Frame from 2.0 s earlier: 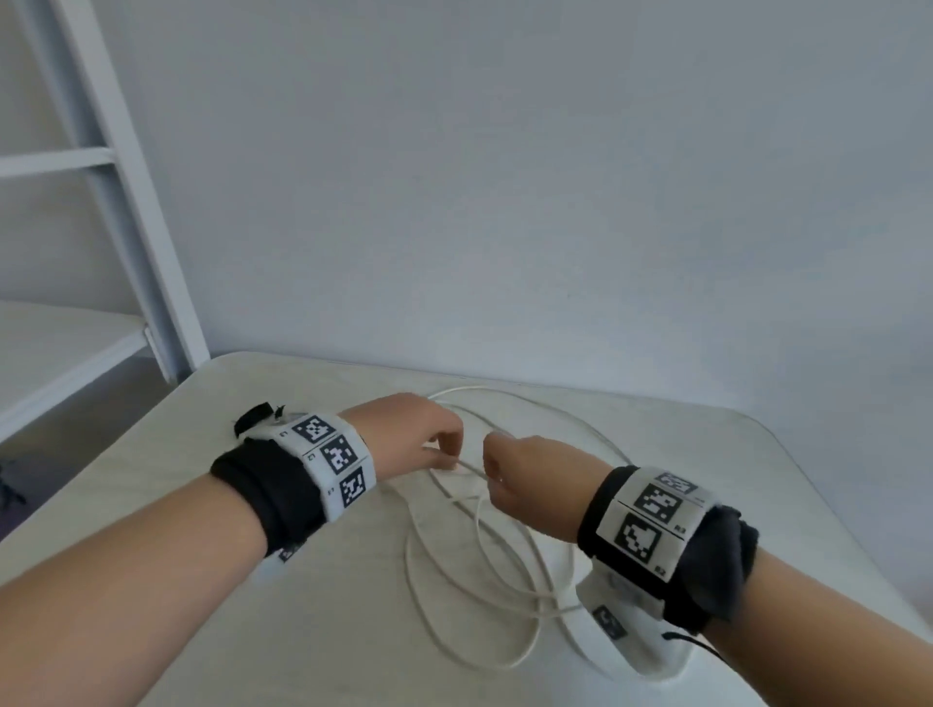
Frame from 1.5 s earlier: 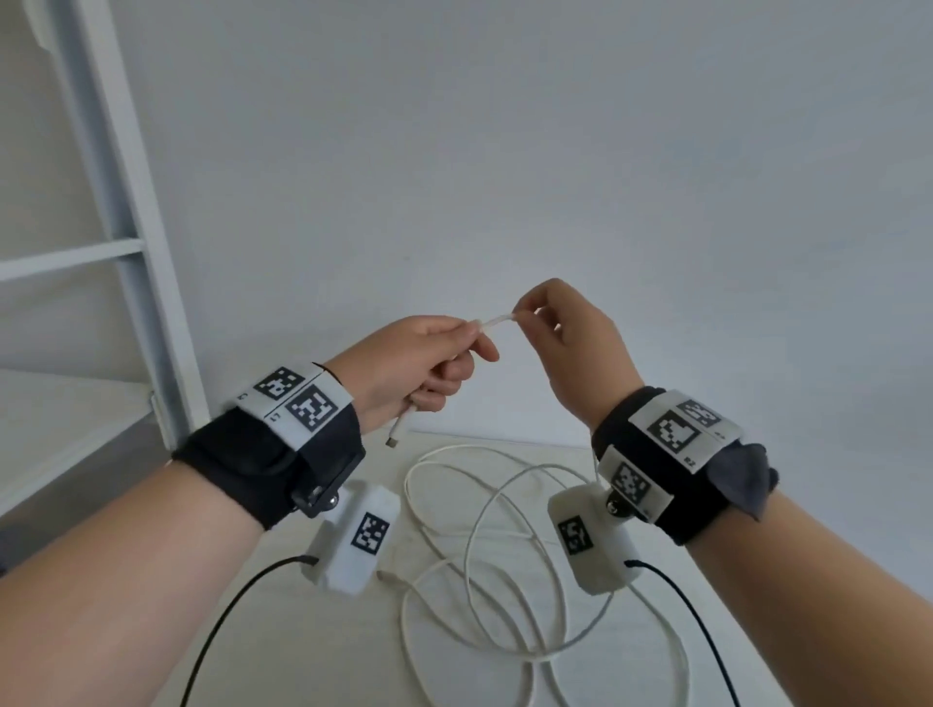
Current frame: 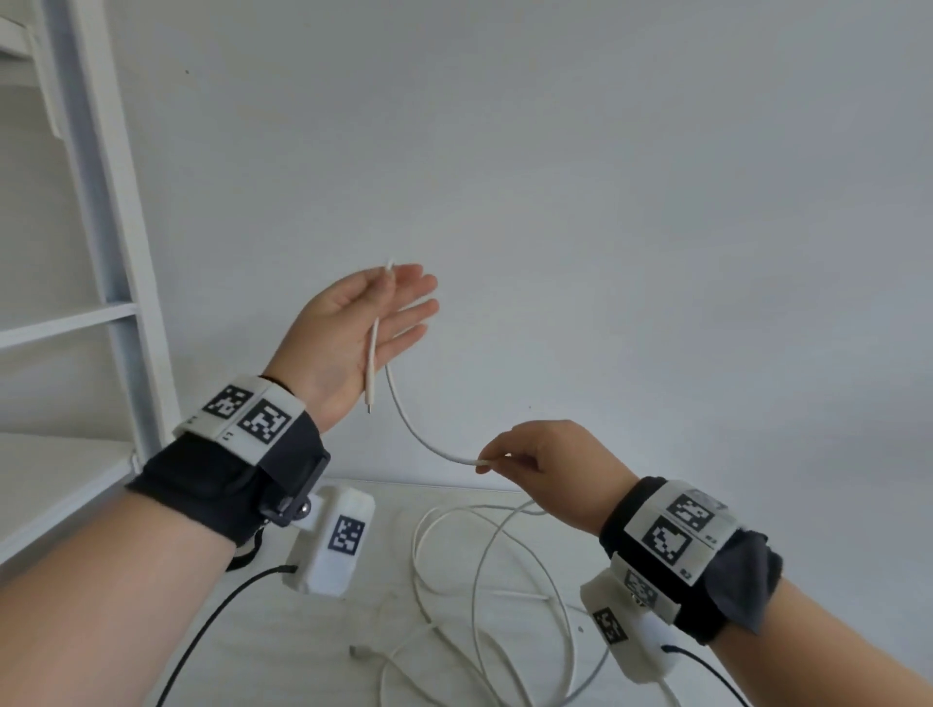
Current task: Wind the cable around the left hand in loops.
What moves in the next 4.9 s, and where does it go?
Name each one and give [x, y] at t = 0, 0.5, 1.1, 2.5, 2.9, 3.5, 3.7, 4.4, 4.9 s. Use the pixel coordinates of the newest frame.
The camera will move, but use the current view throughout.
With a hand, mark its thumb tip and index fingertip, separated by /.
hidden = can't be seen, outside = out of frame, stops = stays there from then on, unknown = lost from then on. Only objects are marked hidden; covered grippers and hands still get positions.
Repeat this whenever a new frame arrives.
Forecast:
long white cable: [488, 539] [486, 532] [485, 489] [481, 584] [488, 595] [485, 593] [484, 596] [504, 544] [438, 397]
left hand: [390, 275]/[420, 279] [448, 355]/[478, 372] [435, 341]/[453, 369] [417, 324]/[429, 357] [455, 385]/[462, 419] [453, 409]/[464, 459] [454, 404]/[450, 450] [375, 333]/[383, 371] [363, 318]/[378, 348]
right hand: [491, 456]/[475, 467] [483, 355]/[469, 364] [482, 333]/[499, 357] [468, 453]/[454, 471] [470, 418]/[458, 433] [456, 416]/[505, 404] [461, 409]/[502, 420] [528, 489]/[526, 491] [536, 407]/[529, 417]

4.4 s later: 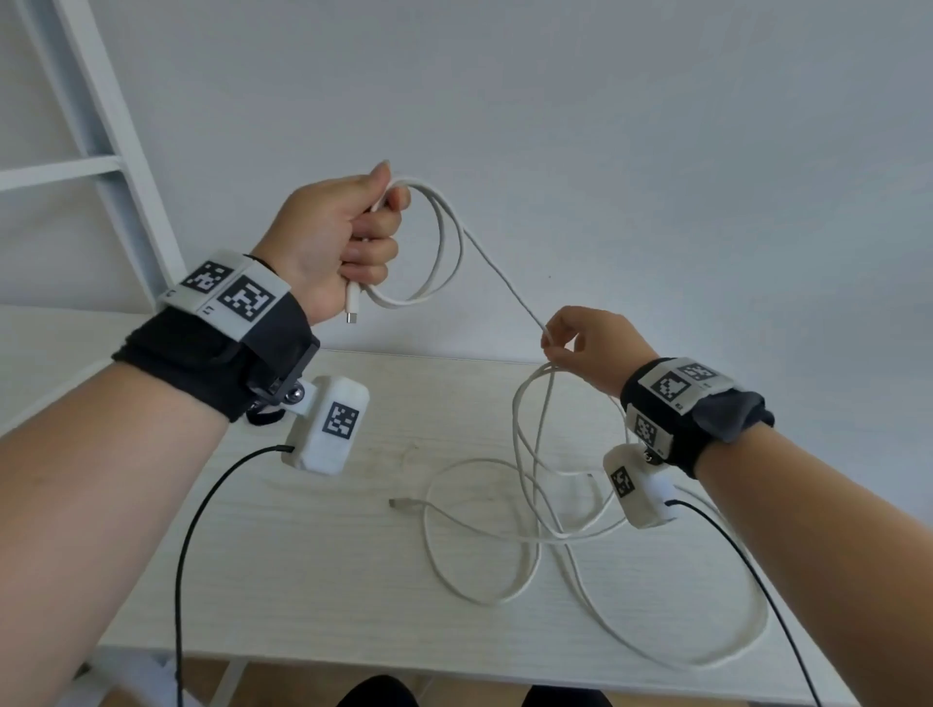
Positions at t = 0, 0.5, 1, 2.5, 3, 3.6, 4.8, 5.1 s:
long white cable: [525, 386] [457, 236] [425, 330] [458, 264] [398, 203] [413, 270] [461, 308] [388, 213]
left hand: [383, 161]/[395, 203] [369, 143]/[387, 175] [411, 170]/[425, 203] [375, 165]/[386, 190] [311, 99]/[339, 125] [431, 204]/[440, 228] [414, 213]/[428, 259] [301, 124]/[325, 148]
right hand: [549, 347]/[546, 348] [561, 259]/[553, 271] [462, 335]/[449, 354] [526, 287]/[528, 324] [540, 329]/[520, 343] [464, 311]/[453, 329] [483, 224]/[507, 254] [532, 279]/[524, 307]

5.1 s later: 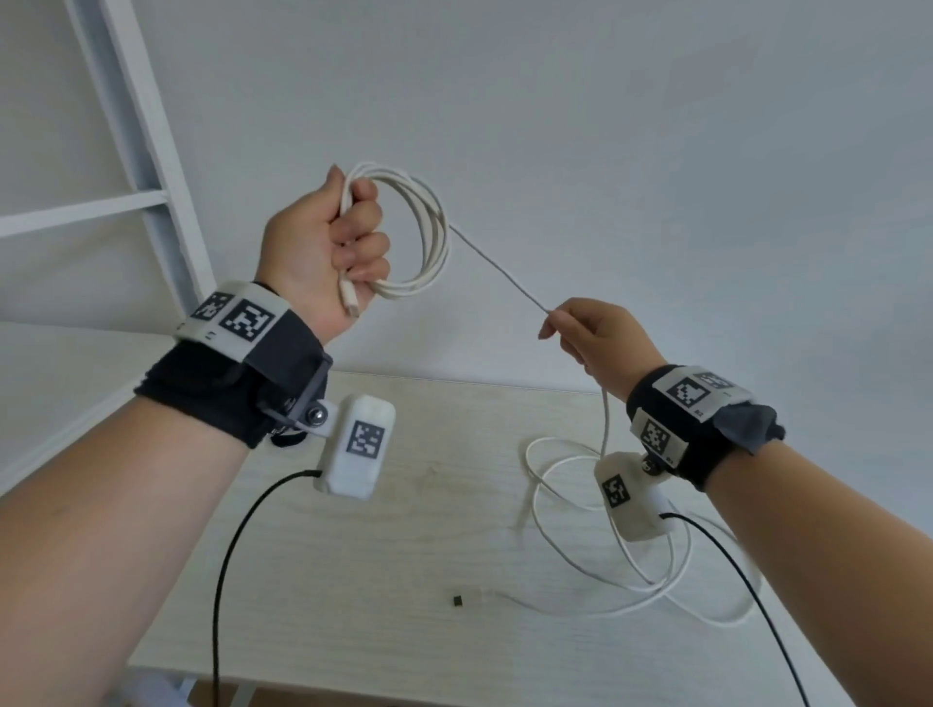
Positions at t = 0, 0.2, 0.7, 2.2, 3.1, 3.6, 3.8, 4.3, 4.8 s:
long white cable: [415, 248] [407, 233] [373, 227] [471, 357] [379, 258] [400, 285] [391, 293] [448, 326] [471, 370]
left hand: [339, 167]/[361, 190] [329, 147]/[360, 178] [301, 153]/[333, 184] [451, 290]/[458, 342] [301, 178]/[325, 213] [353, 203]/[372, 243] [375, 228]/[397, 269] [464, 292]/[457, 340] [463, 299]/[454, 356]
right hand: [552, 310]/[545, 336] [542, 327]/[540, 337] [545, 358]/[546, 364] [505, 276]/[520, 282] [578, 336]/[567, 359] [487, 390]/[499, 426] [466, 381]/[483, 416] [455, 328]/[474, 358] [474, 291]/[532, 292]

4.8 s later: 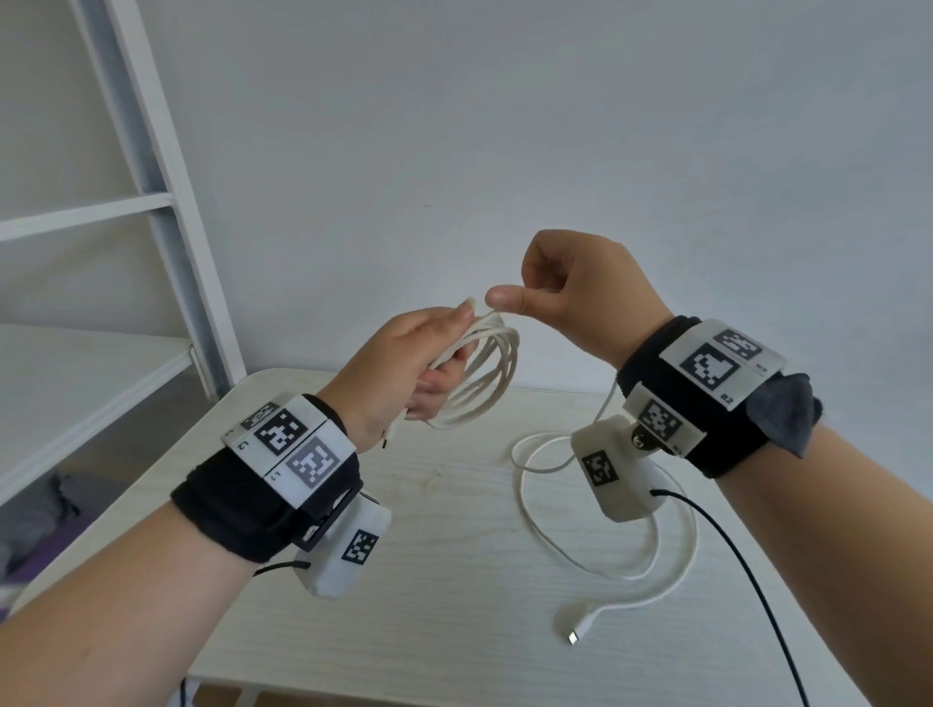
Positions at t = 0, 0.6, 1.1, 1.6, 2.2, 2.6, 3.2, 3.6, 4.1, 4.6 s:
long white cable: [477, 372] [389, 255] [387, 264] [452, 325] [485, 379] [447, 329] [382, 275] [421, 308] [471, 384] [486, 394]
left hand: [470, 300]/[460, 358] [305, 190]/[337, 222] [346, 201]/[383, 235] [463, 280]/[469, 317] [470, 302]/[484, 361] [388, 251]/[401, 293] [309, 213]/[341, 242] [399, 251]/[431, 289] [472, 320]/[494, 357] [474, 313]/[473, 362]
right hand: [480, 293]/[539, 293] [545, 358]/[530, 376] [501, 371]/[487, 373] [483, 315]/[468, 327] [476, 313]/[523, 293] [537, 302]/[534, 336] [520, 381]/[503, 380] [485, 369]/[460, 366] [464, 345]/[468, 332] [459, 344]/[501, 322]

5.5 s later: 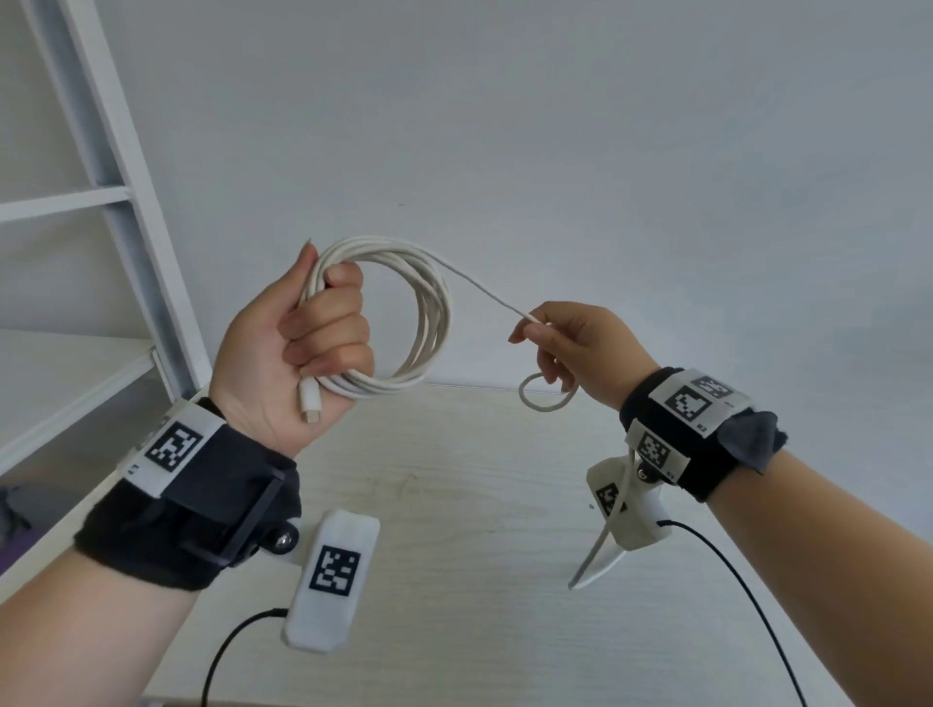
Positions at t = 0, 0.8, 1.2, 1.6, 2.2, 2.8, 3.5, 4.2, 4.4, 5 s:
long white cable: [388, 316] [351, 283] [371, 289] [409, 312] [442, 403] [434, 345] [422, 390] [424, 391] [411, 363] [399, 332]
left hand: [340, 254]/[364, 280] [272, 229]/[298, 254] [306, 225]/[333, 256] [396, 263]/[414, 293] [464, 334]/[464, 367] [458, 329]/[428, 361] [423, 355]/[402, 386] [399, 316]/[404, 355] [379, 287]/[391, 324] [332, 264]/[359, 295]
right hand: [526, 324]/[515, 343] [482, 425]/[460, 405] [505, 406]/[459, 399] [482, 416]/[417, 397] [453, 381]/[444, 362] [523, 412]/[485, 387] [558, 321]/[562, 331] [512, 310]/[504, 325] [492, 348]/[503, 359] [465, 448]/[462, 424]

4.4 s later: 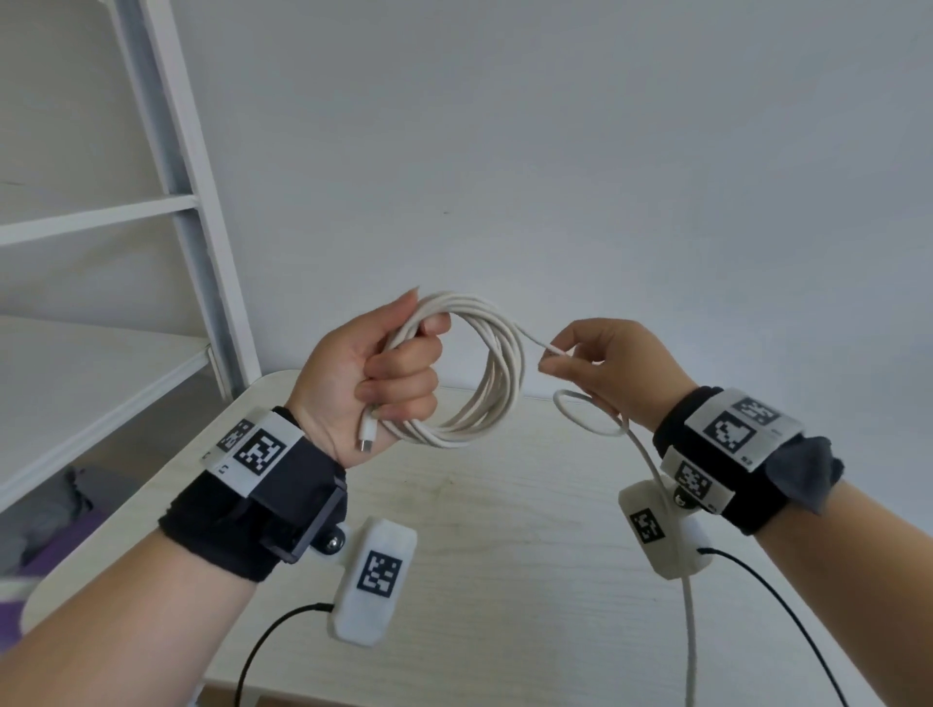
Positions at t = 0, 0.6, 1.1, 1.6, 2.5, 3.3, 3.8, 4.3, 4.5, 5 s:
long white cable: [458, 370] [446, 339] [459, 345] [463, 340] [490, 394] [487, 443] [481, 456] [455, 384] [445, 371] [436, 358]
left hand: [433, 295]/[443, 332] [385, 272]/[411, 302] [418, 274]/[428, 319] [448, 286]/[449, 328] [514, 373]/[503, 402] [494, 388]/[477, 428] [495, 413]/[477, 433] [419, 310]/[422, 340] [406, 302]/[405, 332] [410, 282]/[405, 332]
right hand: [536, 358]/[547, 369] [507, 457]/[505, 433] [487, 452]/[486, 446] [464, 541]/[469, 424] [500, 460]/[481, 477] [557, 381]/[559, 382] [594, 334]/[595, 345] [549, 398]/[541, 412] [530, 425]/[510, 414] [498, 511]/[463, 492]

